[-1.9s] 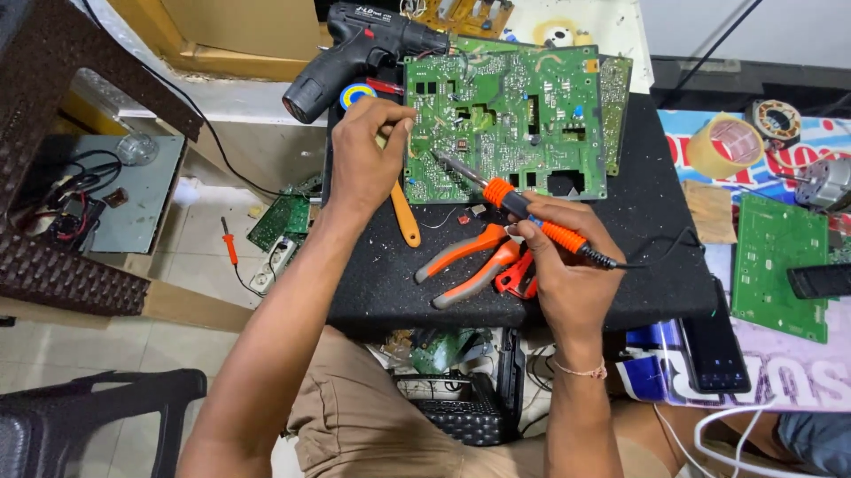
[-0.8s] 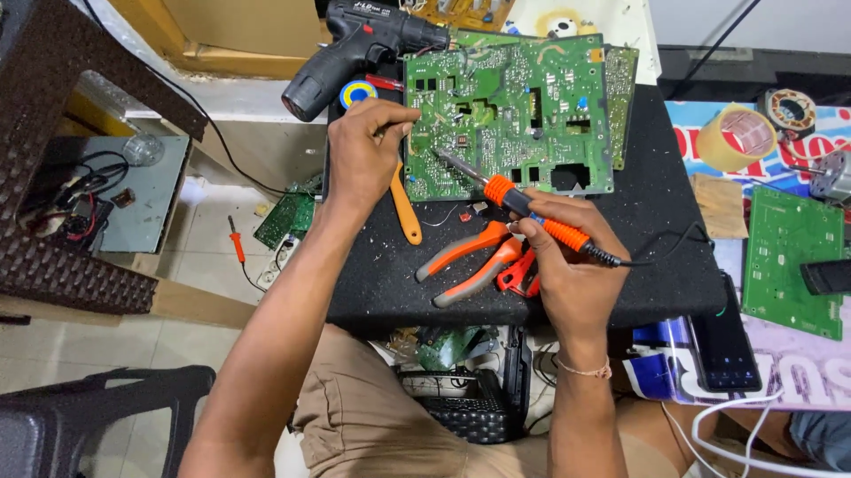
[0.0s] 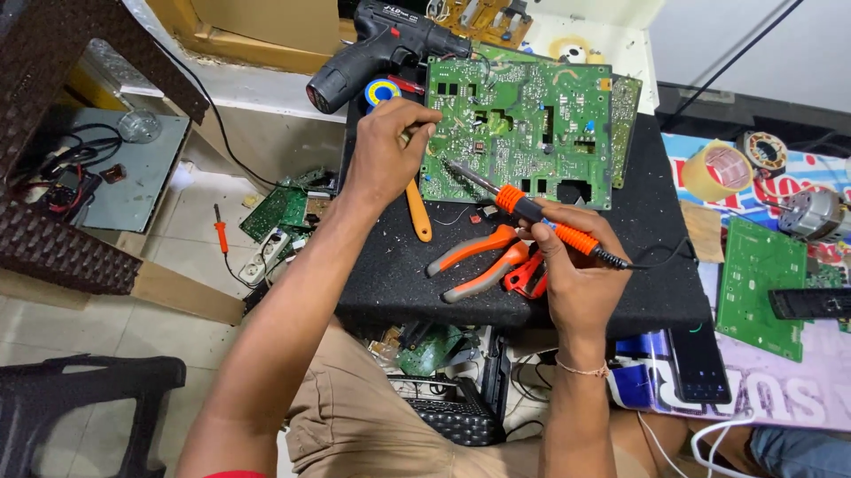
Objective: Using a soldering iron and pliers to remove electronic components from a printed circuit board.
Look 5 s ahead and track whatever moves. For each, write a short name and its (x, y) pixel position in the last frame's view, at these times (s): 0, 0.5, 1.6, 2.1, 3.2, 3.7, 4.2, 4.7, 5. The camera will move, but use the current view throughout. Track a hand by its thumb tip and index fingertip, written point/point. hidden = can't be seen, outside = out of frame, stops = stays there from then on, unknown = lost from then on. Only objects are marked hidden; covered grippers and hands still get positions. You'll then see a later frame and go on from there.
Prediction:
orange and black soldering iron: (523, 206) (523, 204) (519, 189) (518, 188) (549, 181) (551, 179) (562, 144) (580, 79) (597, 75)
left hand: (429, 125)/(441, 116) (425, 124)/(436, 109) (409, 109)/(423, 103) (407, 111)/(418, 108) (408, 114)/(418, 110) stops
right hand: (532, 222)/(546, 216) (530, 222)/(544, 215) (524, 207)/(537, 198) (527, 208)/(541, 197) (562, 201)/(577, 192) (561, 193)/(580, 180) (569, 157)/(589, 145) (607, 71)/(608, 73) (638, 75)/(634, 76)

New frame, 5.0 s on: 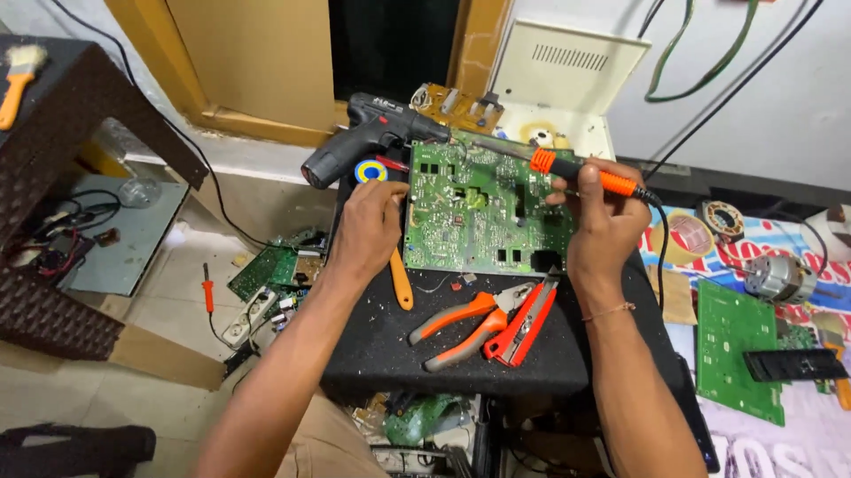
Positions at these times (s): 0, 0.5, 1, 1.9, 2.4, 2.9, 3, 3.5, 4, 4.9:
orange and black soldering iron: (556, 165) (563, 171) (589, 181) (618, 179) stops
left hand: (392, 196)/(407, 188) (388, 202)/(388, 210) (386, 204)/(385, 217) (384, 195)/(385, 208) (387, 198)/(393, 201) (394, 196)/(382, 218) (393, 196)/(384, 216) (398, 206)/(401, 201) (415, 206)/(418, 189) (399, 193)/(411, 185)
right hand: (589, 167)/(587, 165) (598, 171)/(592, 172) (648, 172)/(622, 175) (671, 179)/(645, 179) (671, 179)/(646, 180) (673, 179)/(647, 183) (672, 179)/(647, 182) (671, 180)/(647, 180) (667, 180)/(643, 182) (664, 181)/(642, 182)

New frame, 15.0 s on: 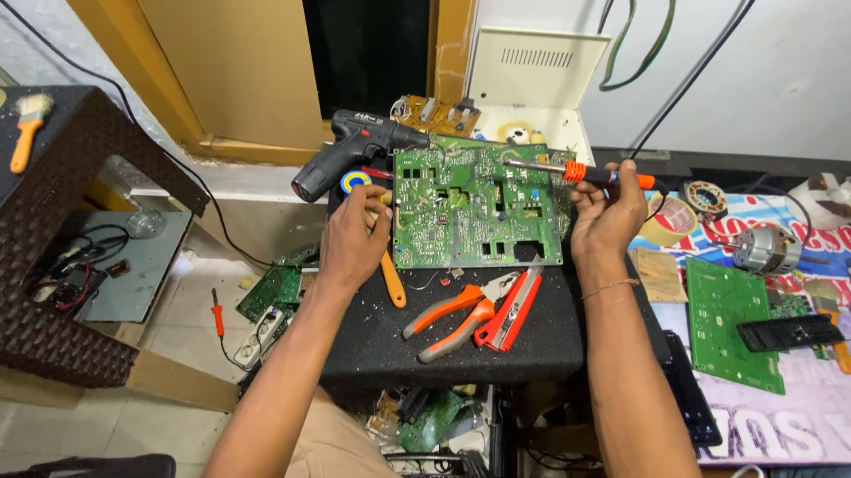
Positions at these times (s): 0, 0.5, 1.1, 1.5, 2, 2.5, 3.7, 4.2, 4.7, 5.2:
left hand: (384, 215)/(382, 195) (385, 215)/(383, 197) (385, 213)/(382, 198) (367, 219)/(371, 219) (378, 214)/(368, 231) (376, 206)/(357, 230) (366, 209)/(337, 242) unknown

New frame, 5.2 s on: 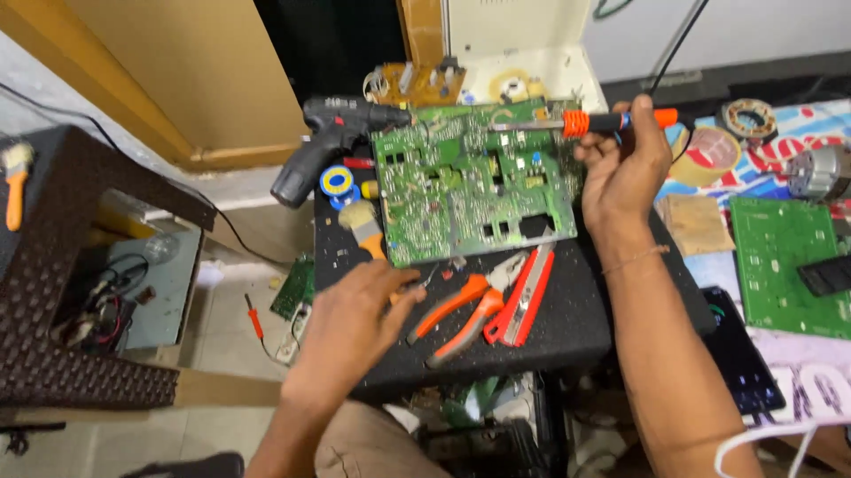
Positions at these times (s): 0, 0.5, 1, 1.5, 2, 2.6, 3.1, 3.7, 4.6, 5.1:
orange and black soldering iron: (590, 123) (588, 128) (590, 128) (593, 128) (589, 131) (588, 124) (589, 128) (586, 130) (575, 131) (573, 134)
short piece of solder wire: (428, 279) (429, 275) (431, 274) hidden hidden (405, 276) hidden hidden hidden hidden
left hand: (424, 300)/(419, 286) (421, 289)/(410, 292) (412, 290)/(410, 286) (409, 298)/(394, 294) (391, 292)/(393, 288) (394, 299)/(380, 286) (378, 296)/(372, 291) (366, 272)/(371, 266) (387, 204)/(389, 183) (390, 210)/(399, 194)
right hand: (644, 105)/(618, 116) (639, 107)/(615, 117) (640, 110)/(615, 116) (641, 110)/(615, 119) (640, 108)/(614, 116) (636, 109)/(615, 118) (637, 110)/(612, 116) (635, 109)/(610, 117) (622, 109)/(599, 120) (621, 109)/(596, 119)

